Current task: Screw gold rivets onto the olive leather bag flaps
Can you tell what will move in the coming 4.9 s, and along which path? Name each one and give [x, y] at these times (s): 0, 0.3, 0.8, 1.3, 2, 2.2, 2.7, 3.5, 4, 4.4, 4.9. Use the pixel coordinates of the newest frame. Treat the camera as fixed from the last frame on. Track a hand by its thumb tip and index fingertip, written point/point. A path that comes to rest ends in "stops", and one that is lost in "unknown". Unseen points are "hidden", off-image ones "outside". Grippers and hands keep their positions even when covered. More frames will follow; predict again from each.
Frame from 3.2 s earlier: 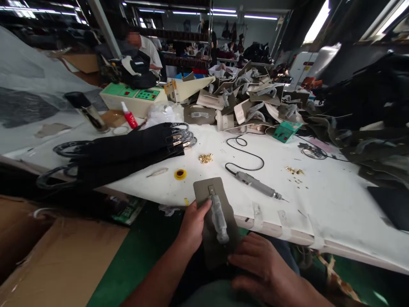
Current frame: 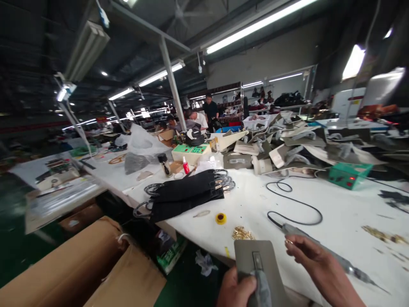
olive leather bag flap with wrapped handle: [261, 280] [279, 293] [290, 290] [284, 288] [288, 298] [291, 300] [287, 289] [293, 293] [297, 290] [300, 291] [296, 287]
gold rivet: hidden [306, 256] [299, 271] [295, 273] [285, 284] [289, 286] [293, 280] [299, 271] [300, 271] [302, 271] hidden
left hand: [259, 275]/[259, 272] [273, 268]/[273, 266] [287, 279]/[287, 273] [282, 279]/[285, 278] [277, 278]/[285, 284] [286, 281]/[291, 283] [293, 301]/[299, 276] [284, 273]/[287, 279] [294, 286]/[296, 280] [298, 291]/[303, 274] outside/[293, 268]
right hand: [286, 244]/[284, 240] [308, 258]/[304, 253] [301, 275]/[301, 278] [303, 281]/[298, 284] [289, 287]/[287, 290] [291, 290]/[290, 295] unknown

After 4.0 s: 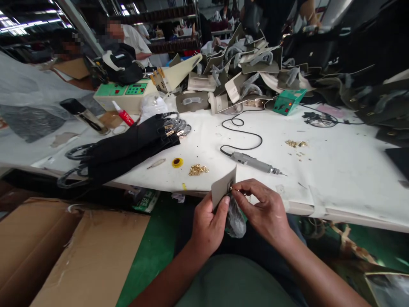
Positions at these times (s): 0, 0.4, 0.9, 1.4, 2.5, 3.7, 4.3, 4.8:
olive leather bag flap with wrapped handle: [229, 200] [230, 201] [227, 201] [246, 223] [243, 215] [242, 215] [242, 209] [242, 212]
left hand: [227, 199]/[230, 194] [229, 202]/[235, 189] [237, 217]/[226, 188] [234, 200]/[235, 189] [241, 186]/[242, 174] [239, 186]/[243, 181] stops
right hand: [237, 190]/[232, 190] [236, 189]/[236, 189] [221, 226]/[225, 193] [248, 189]/[242, 194] [248, 185]/[252, 190] [245, 182]/[247, 183] [312, 160]/[309, 160] [309, 158]/[307, 157]

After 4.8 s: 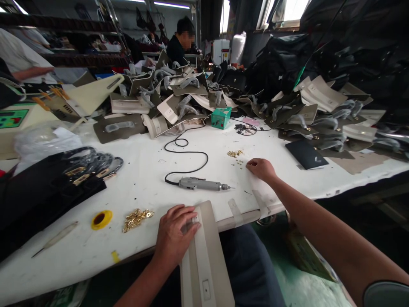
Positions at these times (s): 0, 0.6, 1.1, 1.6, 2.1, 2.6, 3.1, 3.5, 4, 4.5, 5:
olive leather bag flap with wrapped handle: [203, 258] [203, 251] [203, 249] [204, 252] [204, 255] [203, 256] [203, 257] [203, 257] [203, 258] [202, 263] [204, 262]
right hand: [249, 167]/[248, 166] [249, 167]/[248, 168] [254, 155]/[253, 155] [255, 157]/[255, 159] [250, 167]/[251, 169] [249, 166]/[250, 169] [249, 166]/[249, 168] [249, 167]/[250, 167] [250, 169]/[249, 169] [249, 166]/[250, 169] [216, 209]/[219, 212]

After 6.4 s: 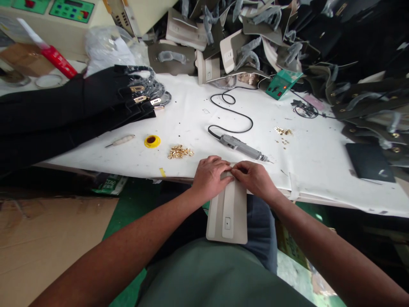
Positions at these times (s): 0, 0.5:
right hand: [234, 170]/[234, 176] [241, 152]/[243, 144]

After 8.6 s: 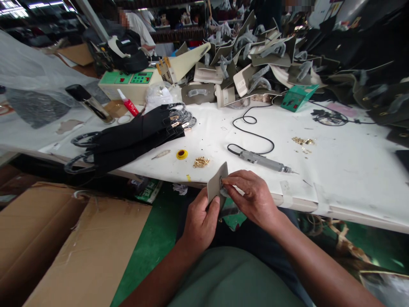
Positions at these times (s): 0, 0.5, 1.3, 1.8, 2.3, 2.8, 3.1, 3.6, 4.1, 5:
olive leather bag flap with wrapped handle: [219, 188] [221, 188] [224, 190] [237, 192] [248, 209] [251, 211] [249, 212] [246, 207] [246, 198] [246, 200]
left hand: [218, 198]/[224, 192] [219, 197]/[224, 188] [223, 202]/[231, 186] [247, 221]/[235, 186] [249, 182]/[239, 162] [248, 181]/[247, 170] [246, 180]/[247, 167] [247, 181]/[250, 174] stops
right hand: [228, 185]/[220, 183] [233, 185]/[231, 181] [232, 186]/[232, 187] [239, 193]/[236, 190] [257, 178]/[254, 185] [252, 180]/[258, 182] [253, 180]/[256, 181] [253, 177]/[257, 180] [329, 144]/[330, 142] [322, 143]/[320, 146]

